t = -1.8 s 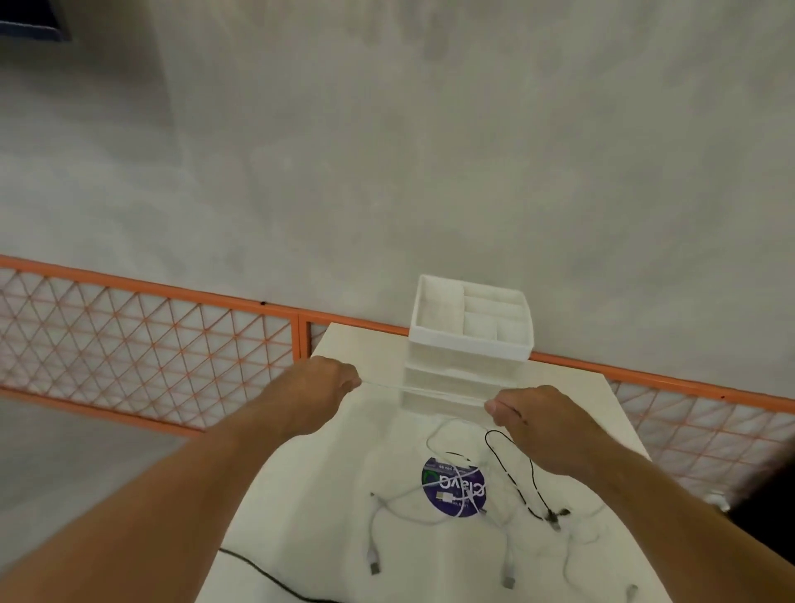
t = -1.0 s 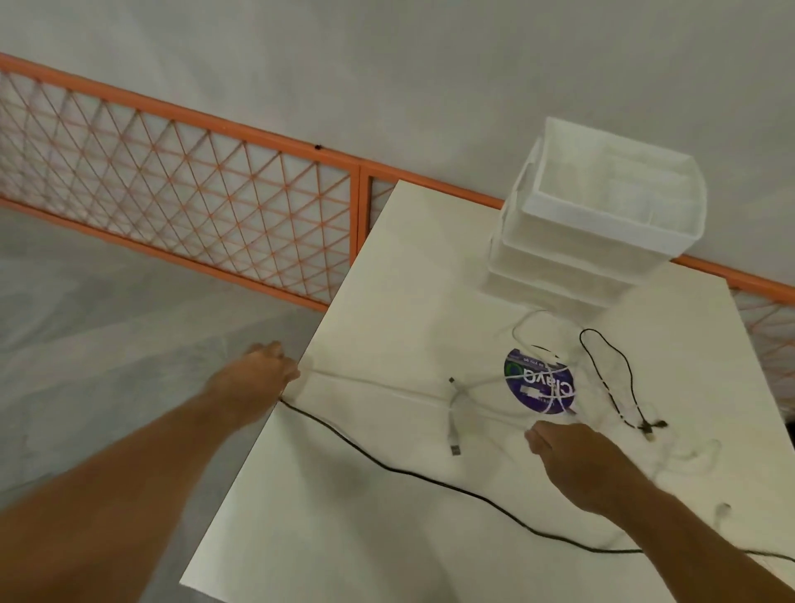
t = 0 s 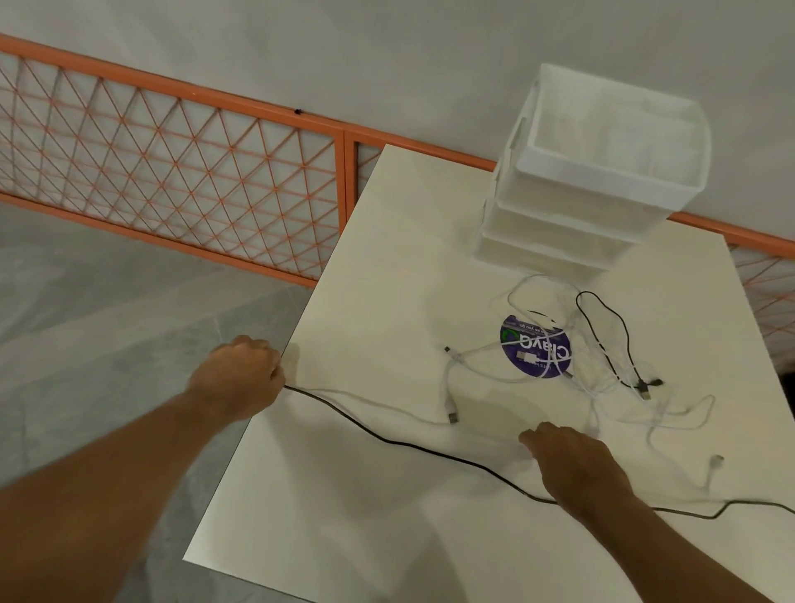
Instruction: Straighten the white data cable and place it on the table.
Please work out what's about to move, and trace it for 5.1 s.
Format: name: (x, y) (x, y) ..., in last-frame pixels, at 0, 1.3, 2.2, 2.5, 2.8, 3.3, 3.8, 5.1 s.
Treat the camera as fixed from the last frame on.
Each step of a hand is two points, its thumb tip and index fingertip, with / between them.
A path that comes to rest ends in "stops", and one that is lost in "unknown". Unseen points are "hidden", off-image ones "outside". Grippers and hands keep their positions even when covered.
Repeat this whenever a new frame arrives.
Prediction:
white data cable: (410, 414) (427, 421) (430, 414) (438, 425) (438, 425) (438, 425) hidden hidden
white data cable: (524, 339) (524, 339) (524, 339) (524, 339) (525, 346) (554, 293) (729, 186) (734, 4)
left hand: (276, 358)/(265, 371) (285, 384)/(312, 385) (336, 380)/(319, 397) (455, 377)/(425, 379) (445, 374)/(443, 369) (524, 241)/(521, 250) outside outside/(529, 66)
right hand: (548, 445)/(521, 430) (598, 515)/(570, 492) (520, 442)/(519, 446) (522, 430)/(513, 413) (550, 425)/(540, 405) (621, 365)/(605, 346) (766, 170)/(733, 197) outside

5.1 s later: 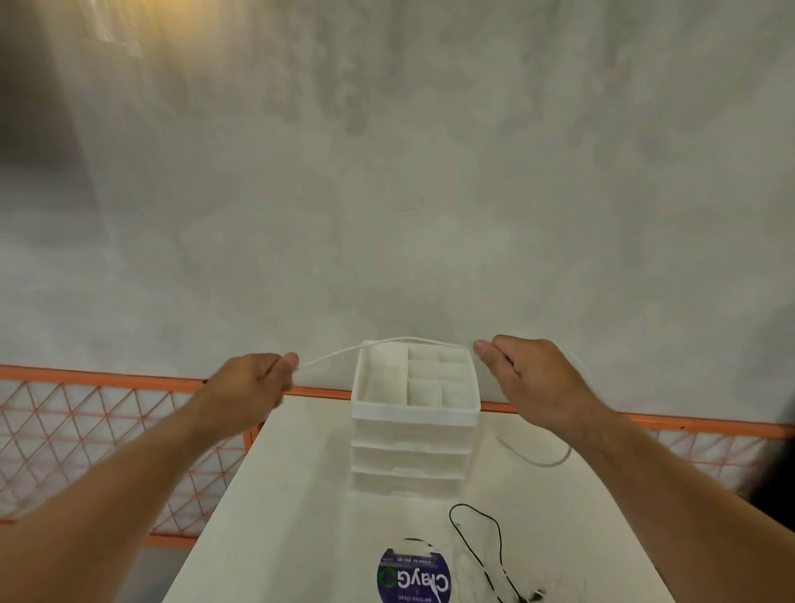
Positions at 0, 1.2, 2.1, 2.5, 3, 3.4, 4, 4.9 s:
white data cable: (397, 339) (421, 365) (454, 363) (435, 356) (444, 359) (465, 365) (448, 369) (476, 391)
left hand: (294, 350)/(282, 392) (318, 331)/(292, 365) (438, 330)/(419, 362) (358, 320)/(333, 352) (389, 340)/(392, 329) (457, 346)/(437, 387) (421, 349)/(390, 380) (415, 390)/(397, 414)
right hand: (476, 341)/(510, 376) (526, 349)/(564, 392) (481, 342)/(501, 376) (515, 340)/(546, 374) (504, 342)/(524, 381) (485, 356)/(474, 369) (487, 359)/(491, 377) (545, 381)/(549, 402)

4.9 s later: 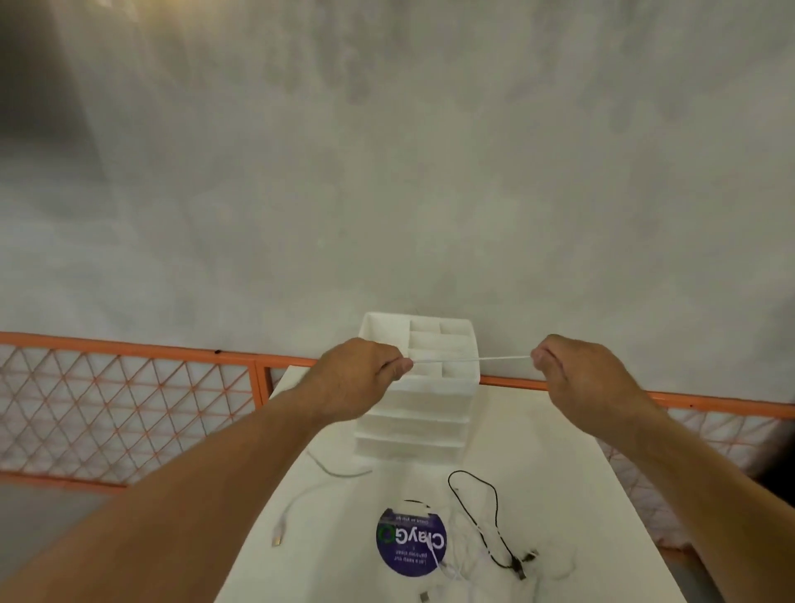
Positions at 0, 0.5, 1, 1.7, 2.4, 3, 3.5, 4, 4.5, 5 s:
white data cable: (472, 359) (430, 425) (416, 459) (431, 538) outside outside outside outside outside hidden
white data cable: (547, 576) (547, 576) (547, 576) (547, 576) (547, 576) (547, 576) (547, 576) (556, 582) (557, 546) (523, 357)
left hand: (408, 354)/(391, 378) (321, 420)/(301, 441) (297, 447)/(270, 473) (357, 560)/(334, 579) outside outside outside outside (412, 589)/(402, 588) (515, 351)/(529, 362)
right hand: (539, 348)/(543, 369) (561, 415)/(573, 441) (600, 495)/(601, 501) (593, 538)/(602, 548) (607, 568)/(608, 579) outside outside outside/(559, 600) (566, 537)/(567, 544) (533, 348)/(531, 348)

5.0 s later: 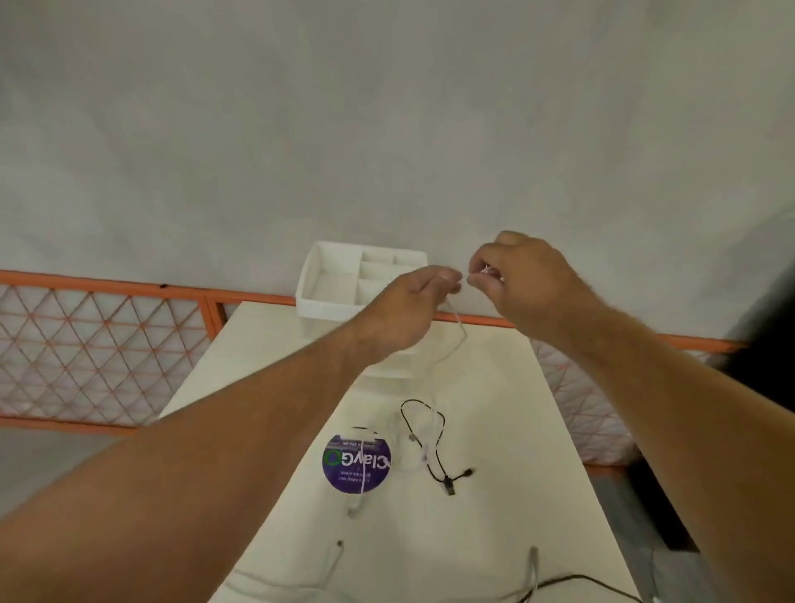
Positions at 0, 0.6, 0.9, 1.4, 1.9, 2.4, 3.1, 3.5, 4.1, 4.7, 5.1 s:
white data cable: (465, 281) (471, 221) (447, 244) (417, 238) (395, 241) (401, 266) (383, 270) (387, 265) (375, 267) (367, 266) (366, 239)
left hand: (451, 271)/(467, 284) (469, 180)/(434, 225) (437, 203)/(393, 237) (403, 208)/(352, 248) (396, 201)/(367, 256) (379, 239)/(342, 268) (361, 235)/(347, 272) (367, 234)/(346, 275) (315, 231)/(278, 263) (347, 197)/(319, 240) (355, 197)/(328, 242)
right hand: (470, 268)/(470, 269) (491, 202)/(488, 235) (466, 214)/(485, 254) (435, 223)/(423, 250) (400, 226)/(395, 268) (418, 251)/(432, 281) (430, 279)/(416, 277) (398, 248)/(386, 277) (430, 251)/(445, 289) (386, 241)/(376, 260) (373, 234)/(353, 257)

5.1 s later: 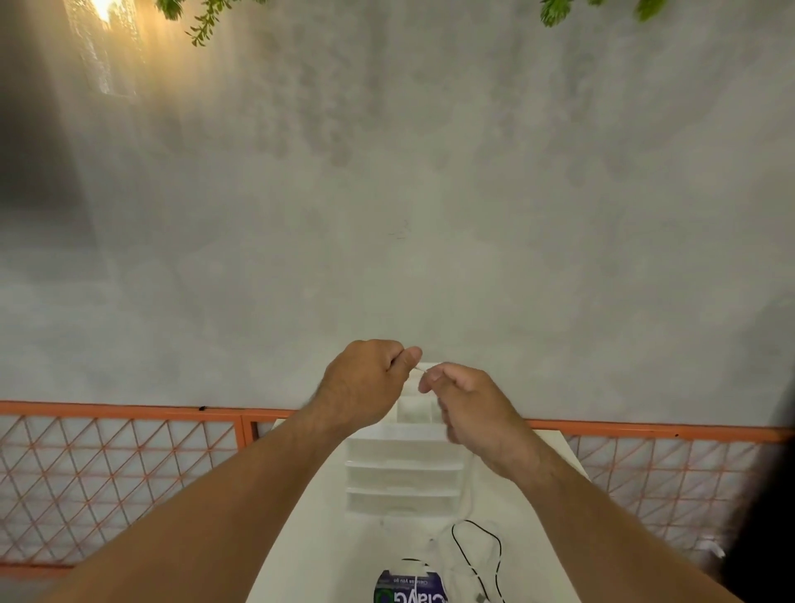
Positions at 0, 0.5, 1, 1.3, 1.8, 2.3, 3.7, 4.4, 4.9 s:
white data cable: (419, 370) (420, 403) (363, 455) (313, 473) outside outside outside outside hidden
white data cable: (460, 582) (460, 582) (460, 582) (460, 582) (460, 582) (460, 582) (460, 582) (450, 590) (494, 464)
left hand: (415, 343)/(392, 381) (394, 386)/(360, 415) (274, 440)/(247, 472) (190, 460)/(160, 498) outside outside outside (420, 568)/(428, 575) (494, 416)/(496, 443)
right hand: (432, 373)/(417, 395) (455, 395)/(476, 426) (457, 442)/(466, 468) (430, 455)/(448, 475) outside outside outside outside (496, 449)/(488, 443)

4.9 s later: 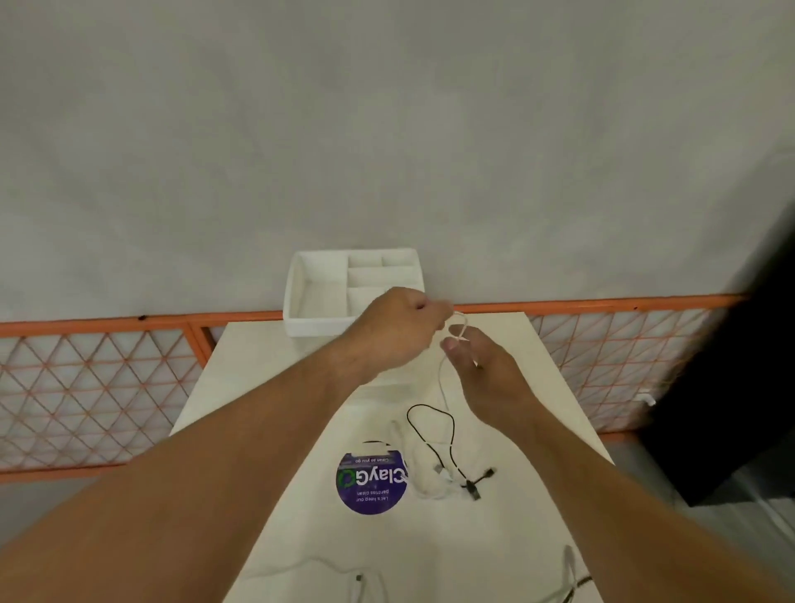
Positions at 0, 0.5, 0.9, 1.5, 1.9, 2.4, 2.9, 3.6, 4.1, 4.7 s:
white data cable: (450, 351) (423, 244) (397, 264) (359, 270) (439, 258) (393, 252) (384, 261) (355, 169) (394, 207) (388, 257)
left hand: (446, 299)/(447, 330) (409, 211)/(396, 270) (380, 232)/(337, 275) (247, 233)/(201, 281) (225, 266)/(233, 278) (362, 231)/(377, 272) (317, 222)/(279, 268) (279, 215)/(311, 216) (345, 187)/(383, 190) (331, 205)/(301, 258)
right hand: (450, 335)/(443, 329) (450, 219)/(448, 277) (413, 243)/(458, 293) (454, 238)/(499, 284) (455, 219)/(494, 274) (402, 218)/(414, 262) (435, 231)/(473, 273) (405, 184)/(429, 234) (407, 175)/(415, 222) (423, 233)/(448, 268)

